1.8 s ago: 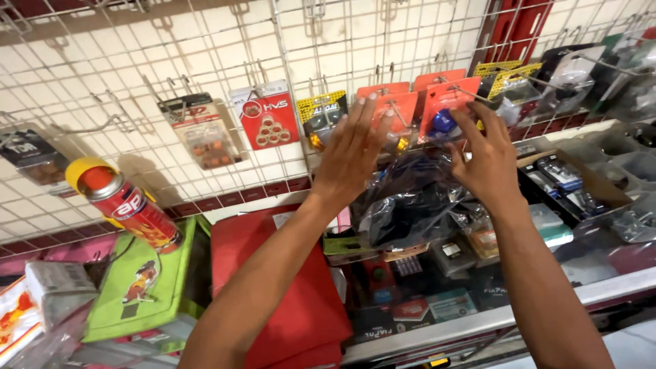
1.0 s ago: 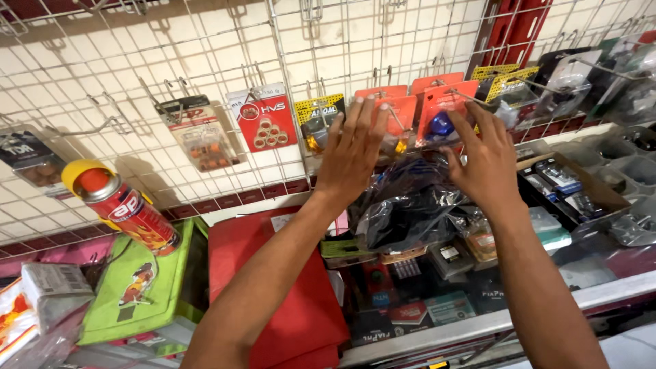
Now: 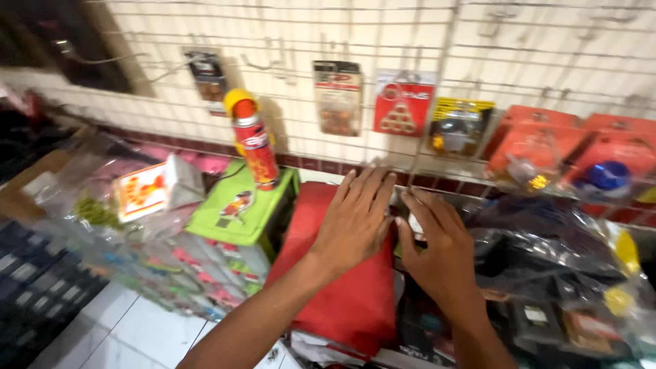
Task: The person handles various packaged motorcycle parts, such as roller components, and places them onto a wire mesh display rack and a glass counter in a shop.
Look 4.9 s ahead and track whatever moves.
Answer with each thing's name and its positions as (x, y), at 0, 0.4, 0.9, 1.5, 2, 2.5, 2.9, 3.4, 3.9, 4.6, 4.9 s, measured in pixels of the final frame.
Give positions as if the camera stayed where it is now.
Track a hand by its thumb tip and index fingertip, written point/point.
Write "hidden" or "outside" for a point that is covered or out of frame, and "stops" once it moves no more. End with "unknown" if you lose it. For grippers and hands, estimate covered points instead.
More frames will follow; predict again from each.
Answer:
left hand: (391, 222)/(391, 175) (301, 256)/(283, 212) outside/(157, 340) outside outside unknown
right hand: (403, 220)/(407, 195) (318, 244)/(317, 215) (211, 364)/(200, 328) outside outside unknown

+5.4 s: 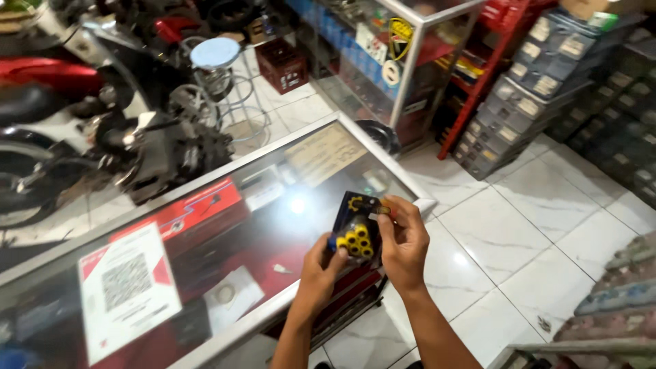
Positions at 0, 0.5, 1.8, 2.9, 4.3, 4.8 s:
blue and orange blister pack of yellow rollers: (358, 230) (438, 230) outside outside outside outside
left hand: (346, 248)/(347, 236) (415, 251)/(420, 241) outside outside outside outside
right hand: (382, 216)/(388, 197) (472, 223)/(483, 207) outside outside outside outside

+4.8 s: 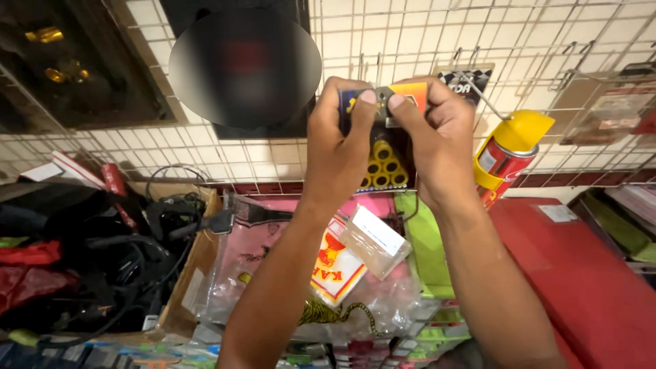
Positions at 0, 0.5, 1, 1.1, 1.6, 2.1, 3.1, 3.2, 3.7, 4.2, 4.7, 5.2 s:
blue and orange blister pack of yellow rollers: (382, 138) (386, 135) (384, 135) (382, 137) (373, 125) (372, 111) (374, 102) (374, 102) (376, 99) (379, 97) (377, 99) (369, 106)
left hand: (372, 92)/(371, 97) (386, 88)/(384, 90) (386, 90)/(384, 91) (384, 89)/(383, 90) (369, 83)/(363, 76) (366, 88)/(366, 69) (369, 88)/(371, 77) (369, 87)/(370, 78) (372, 87)/(372, 82) (371, 88)/(374, 80) (369, 86)/(373, 72) (371, 136)/(366, 103)
right hand: (396, 97)/(392, 92) (403, 92)/(401, 91) (401, 100)/(395, 97) (398, 99)/(394, 98) (386, 93)/(389, 92) (386, 88)/(394, 75) (381, 106)/(382, 93) (383, 113)/(385, 97) (371, 142)/(367, 125) (367, 141)/(365, 123) (370, 141)/(364, 124) (379, 144)/(378, 108)

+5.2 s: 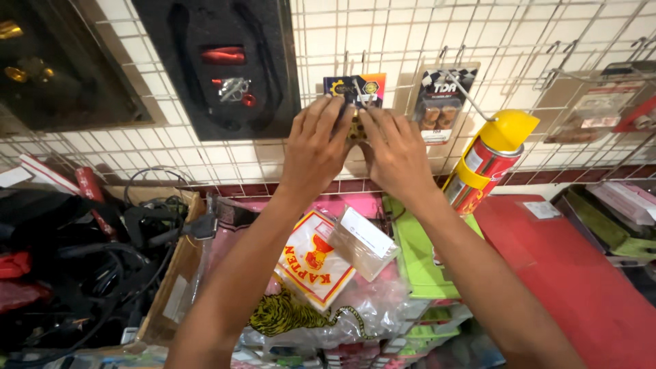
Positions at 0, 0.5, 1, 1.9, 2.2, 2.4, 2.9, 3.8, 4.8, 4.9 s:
blue and orange blister pack of yellow rollers: (354, 107) (353, 103) (354, 105) (350, 120) stops
left hand: (356, 138)/(350, 104) (344, 130)/(350, 103) (347, 144)/(366, 114) (347, 140)/(360, 113) (357, 148)/(369, 121) (382, 162)/(395, 135) (431, 163)/(465, 133) (448, 152)/(476, 120) (626, 148)/(652, 117) (625, 146)/(642, 117)
right hand: (365, 145)/(363, 109) (367, 148)/(366, 111) (419, 148)/(413, 113) (425, 146)/(415, 104) (426, 153)/(417, 112) (437, 154)/(429, 121) (591, 170)/(584, 154) (602, 149)/(611, 112) outside outside

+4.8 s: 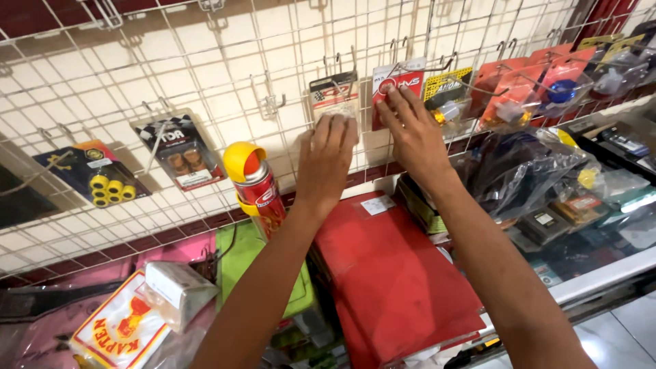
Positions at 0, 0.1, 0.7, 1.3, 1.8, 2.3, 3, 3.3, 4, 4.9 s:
left hand: (348, 145)/(350, 116) (352, 143)/(349, 117) (344, 143)/(345, 115) (356, 147)/(350, 113) (418, 133)/(432, 104) (433, 118)/(435, 101) (484, 188)/(493, 152) (481, 199)/(488, 157) (484, 247)/(479, 209) outside
right hand: (400, 127)/(382, 102) (400, 129)/(384, 106) (403, 135)/(385, 106) (417, 153)/(395, 110) (464, 133)/(451, 95) (467, 127)/(459, 89) (509, 182)/(513, 151) (508, 200)/(510, 170) (507, 252)/(505, 220) outside

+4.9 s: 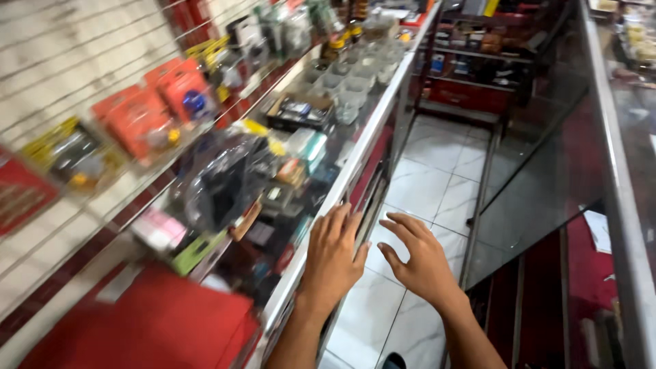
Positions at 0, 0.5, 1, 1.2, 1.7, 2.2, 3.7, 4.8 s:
left hand: (369, 244)/(359, 212) (464, 176)/(463, 150) (509, 153)/(511, 131) (514, 141)/(518, 120) (522, 100)/(526, 82) (522, 82)/(525, 66) (547, 15)/(548, 4) (566, 4)/outside
right hand: (379, 247)/(380, 221) (481, 183)/(488, 164) (524, 160)/(533, 145) (530, 148)/(539, 132) (534, 101)/(545, 86) (532, 82)/(542, 71) (556, 16)/(562, 8) outside

